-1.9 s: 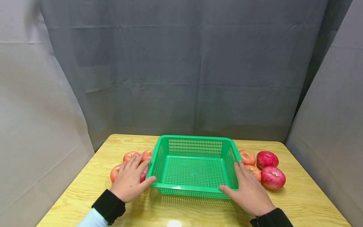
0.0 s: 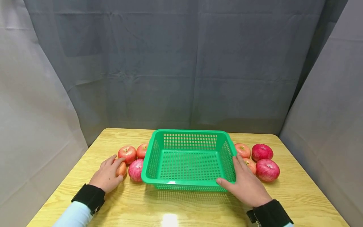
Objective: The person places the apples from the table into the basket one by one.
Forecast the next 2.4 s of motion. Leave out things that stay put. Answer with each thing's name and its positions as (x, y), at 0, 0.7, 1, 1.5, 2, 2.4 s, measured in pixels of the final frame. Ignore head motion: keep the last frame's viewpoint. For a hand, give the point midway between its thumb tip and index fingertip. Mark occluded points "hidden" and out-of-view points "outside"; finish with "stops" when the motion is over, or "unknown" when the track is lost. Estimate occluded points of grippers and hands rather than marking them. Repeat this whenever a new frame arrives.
red-yellow apple: (118, 169) (119, 168) (120, 159) (132, 147) (149, 138) (169, 136)
left hand: (131, 165) (132, 165) (132, 157) (143, 146) (159, 138) (178, 137)

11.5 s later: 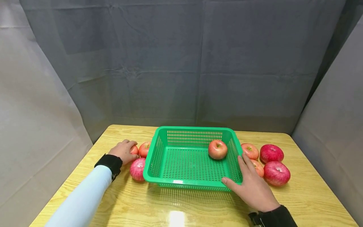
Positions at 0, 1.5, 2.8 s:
red apple: (130, 151) (134, 139) (147, 128)
left hand: (144, 149) (147, 138) (159, 128)

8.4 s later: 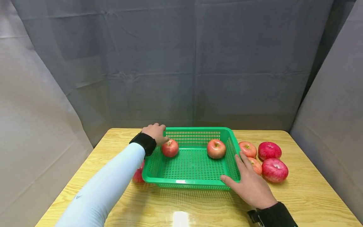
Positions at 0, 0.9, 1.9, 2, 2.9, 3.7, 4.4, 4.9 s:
red apple: (144, 152) (144, 152) (144, 152) (144, 152) (144, 152) (144, 150) (140, 148) (143, 139)
left hand: (172, 134) (160, 134) (157, 141) (158, 142) (161, 147) (157, 149) (152, 145) (154, 138)

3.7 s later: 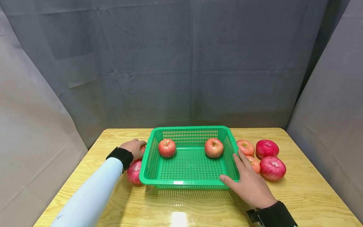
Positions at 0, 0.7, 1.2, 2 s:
red apple: (141, 150) (137, 148) (140, 140) (153, 128)
left hand: (154, 149) (149, 145) (151, 139) (165, 128)

